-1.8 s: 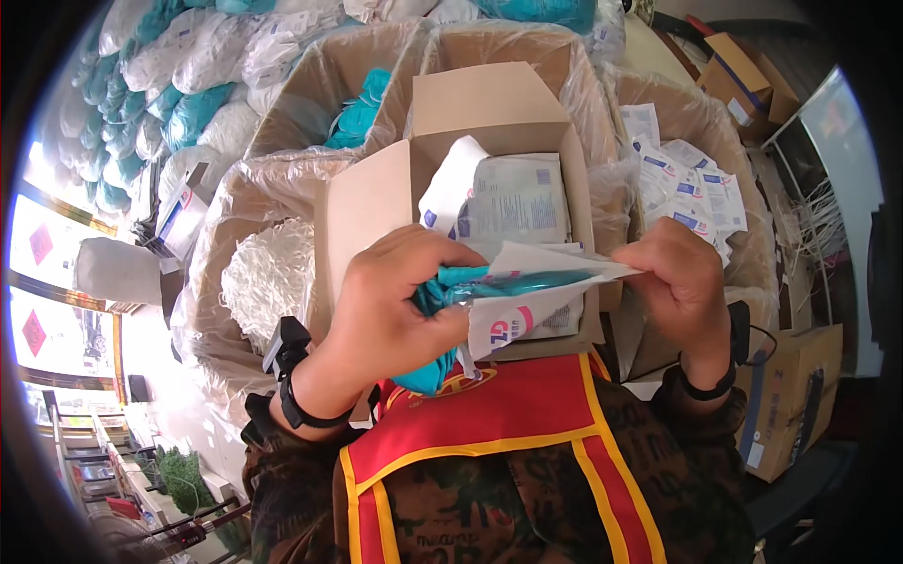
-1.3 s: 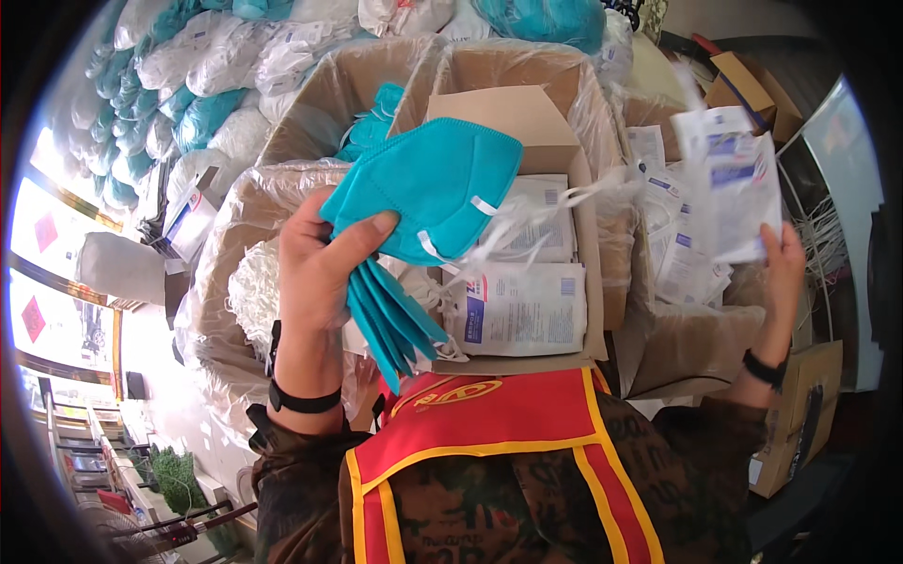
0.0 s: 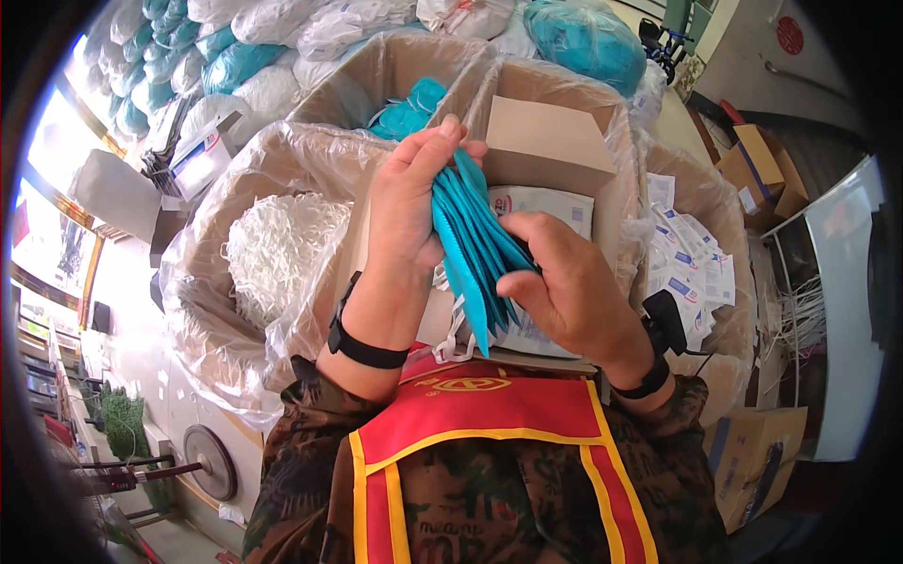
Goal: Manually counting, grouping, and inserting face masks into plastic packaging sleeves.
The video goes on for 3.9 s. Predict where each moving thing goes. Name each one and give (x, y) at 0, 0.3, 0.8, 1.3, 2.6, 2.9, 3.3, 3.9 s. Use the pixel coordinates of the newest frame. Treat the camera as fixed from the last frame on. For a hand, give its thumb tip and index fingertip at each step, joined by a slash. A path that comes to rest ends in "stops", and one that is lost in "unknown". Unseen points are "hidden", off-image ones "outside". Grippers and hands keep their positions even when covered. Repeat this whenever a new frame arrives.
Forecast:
stack of teal face masks: (477, 243) (507, 216) (542, 172) (568, 160) (468, 106) (414, 104) (423, 157) (536, 344)
left hand: (445, 125)/(455, 133) (469, 119)/(465, 119) (558, 162)/(464, 90) (593, 270)/(567, 169) (475, 160)/(482, 163) (343, 154)/(422, 133) (359, 203)/(444, 163) (460, 332)/(540, 310)
right hand: (492, 287)/(503, 220) (519, 257)/(541, 164) (560, 214)/(591, 121) (592, 178)/(630, 93) (583, 224)/(572, 204) (567, 287)/(553, 275) (522, 315)/(508, 309) (567, 279)/(551, 261)

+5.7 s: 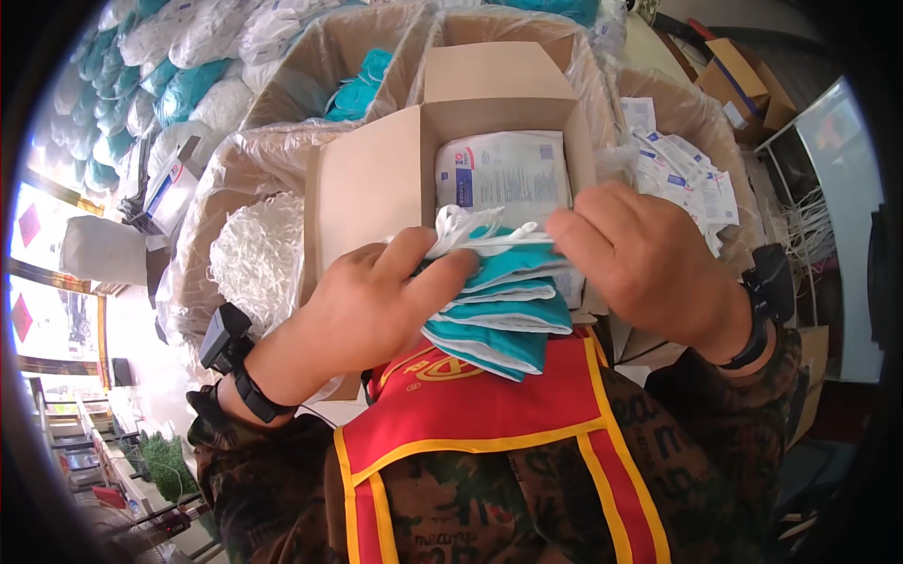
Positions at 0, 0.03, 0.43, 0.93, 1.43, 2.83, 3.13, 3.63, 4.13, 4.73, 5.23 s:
stack of teal face masks: (494, 303) (494, 303) (429, 315) (403, 300) (388, 268) (420, 312) (332, 271) (442, 308) (470, 320) stops
left hand: (440, 298)/(465, 252) (444, 300)/(468, 252) (387, 318)/(398, 270) (366, 311)/(377, 261) (339, 286)/(364, 234) (377, 318)/(394, 275) (293, 282)/(300, 241) (386, 309)/(419, 298) (410, 309)/(444, 307) (405, 307)/(448, 295) (405, 310)/(449, 296)
right hand: (584, 252)/(586, 245) (580, 257)/(583, 250) (622, 332)/(634, 328) (675, 341)/(681, 328) (699, 242)/(690, 255) (621, 333)/(627, 334) (721, 287)/(719, 294) (530, 204)/(512, 201) (488, 274)/(463, 258) (490, 184)/(502, 265) (487, 263)/(498, 274)

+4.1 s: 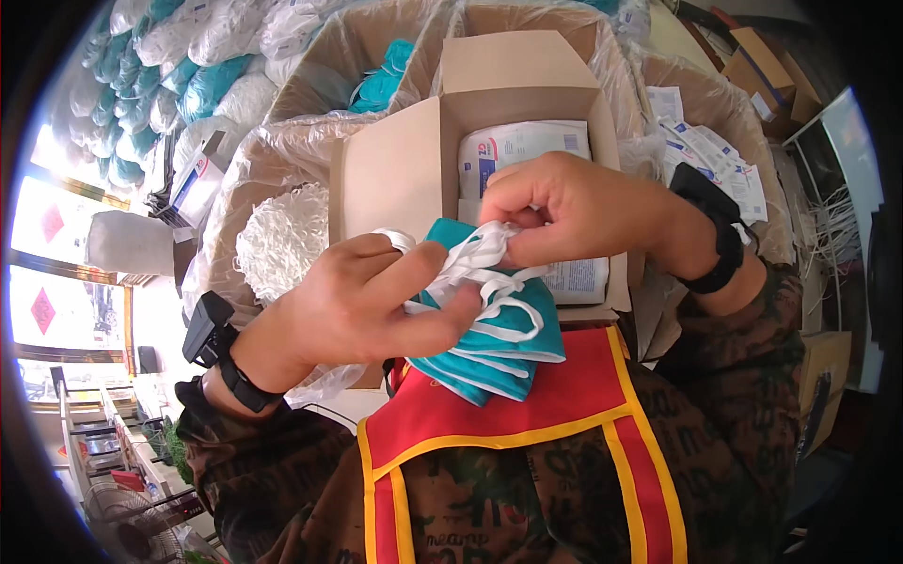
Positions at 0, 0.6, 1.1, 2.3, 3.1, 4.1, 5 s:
stack of teal face masks: (487, 313) (480, 308) (485, 313) (418, 284) (450, 274) (463, 297) (447, 296)
left hand: (427, 302)/(460, 300) (422, 299)/(464, 288) (422, 302)/(466, 289) (384, 289)/(378, 236) (400, 287)/(440, 263) (416, 299)/(446, 264) (387, 304)/(419, 301)
right hand: (506, 267)/(481, 250) (502, 176)/(519, 258) (502, 256)/(515, 267) (627, 315)/(641, 310) (619, 185)/(615, 216) (560, 318)/(571, 318) (603, 195)/(600, 217)

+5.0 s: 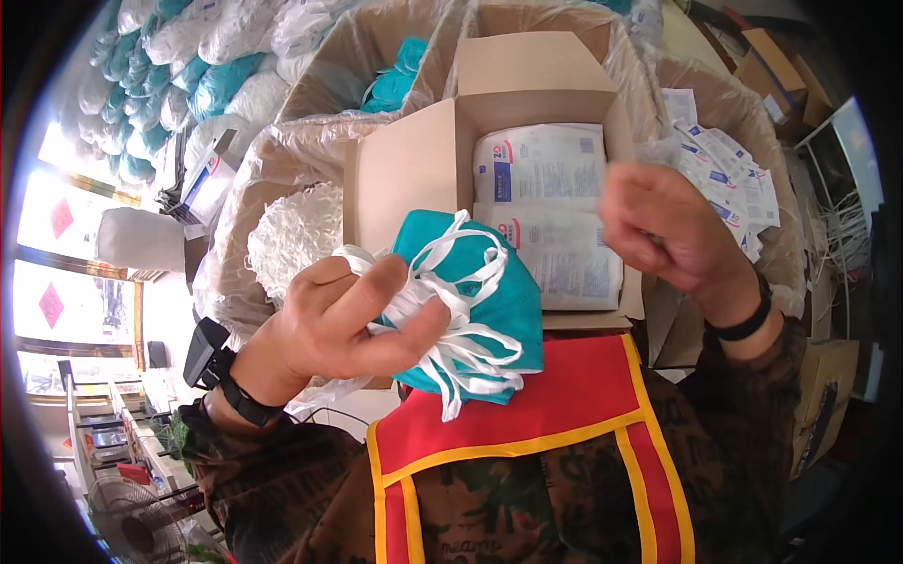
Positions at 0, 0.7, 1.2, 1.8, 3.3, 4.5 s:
stack of teal face masks: (463, 305) (410, 264) (414, 257) (478, 301) (336, 91) (385, 110)
left hand: (402, 311)/(435, 309) (355, 269)/(372, 227) (378, 267)/(384, 237) (430, 298)/(478, 294) (276, 136)/(350, 84) (281, 115)/(385, 53)
right hand: (622, 206)/(618, 228) (638, 302)/(648, 309) (704, 237)/(697, 270) (521, 309)/(514, 280) (496, 216)/(485, 288) (483, 332)/(470, 339)

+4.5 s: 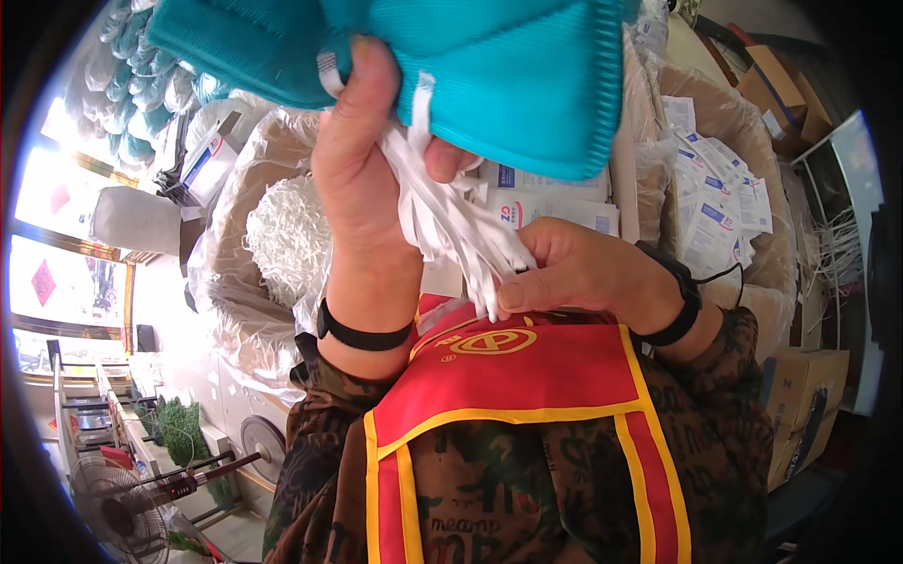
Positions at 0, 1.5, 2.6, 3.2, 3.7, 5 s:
stack of teal face masks: (416, 70) (473, 98) (534, 321) (425, 269) (274, 151) (552, 303)
left hand: (323, 63)/(425, 20) (349, 87)/(418, 60) (467, 283)/(516, 203) (377, 274)/(379, 227) (267, 182)/(269, 160) (474, 279)/(503, 209)
right hand: (489, 291)/(473, 304) (502, 235)/(488, 259) (590, 242)/(586, 239) (676, 338)/(689, 332) (681, 216)/(674, 249) (584, 228)/(566, 243)

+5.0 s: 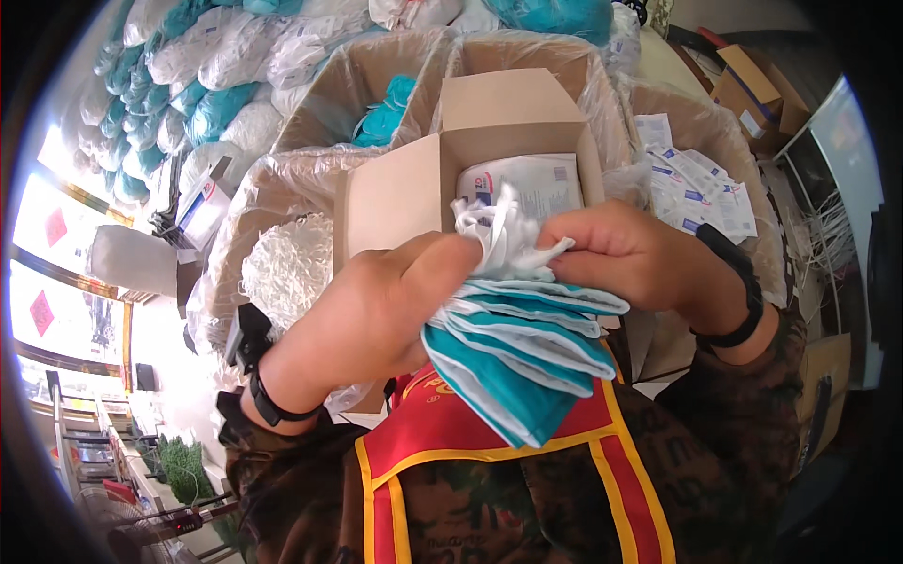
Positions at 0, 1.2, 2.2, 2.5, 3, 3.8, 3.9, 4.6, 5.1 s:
stack of teal face masks: (519, 345) (375, 121) (354, 115) (356, 118) (236, 135) (424, 320) (417, 307) (388, 235) (457, 246)
small white strap clips: hidden (519, 265) hidden hidden hidden hidden hidden (729, 376) hidden
left hand: (448, 328)/(467, 264) (303, 121)/(372, 95) (317, 122)/(367, 100) (315, 120)/(353, 92) (227, 142)/(266, 122) (380, 311)/(384, 269) (376, 307)/(377, 267) (370, 217)/(362, 187) (461, 221)/(468, 190)
right hand: (542, 275)/(529, 288) (488, 212)/(458, 254) (448, 309)/(442, 333) (448, 310)/(448, 347) (472, 292)/(473, 317) (603, 344)/(616, 343) (620, 353)/(628, 355) (747, 358)/(734, 362) (709, 403)/(699, 396)

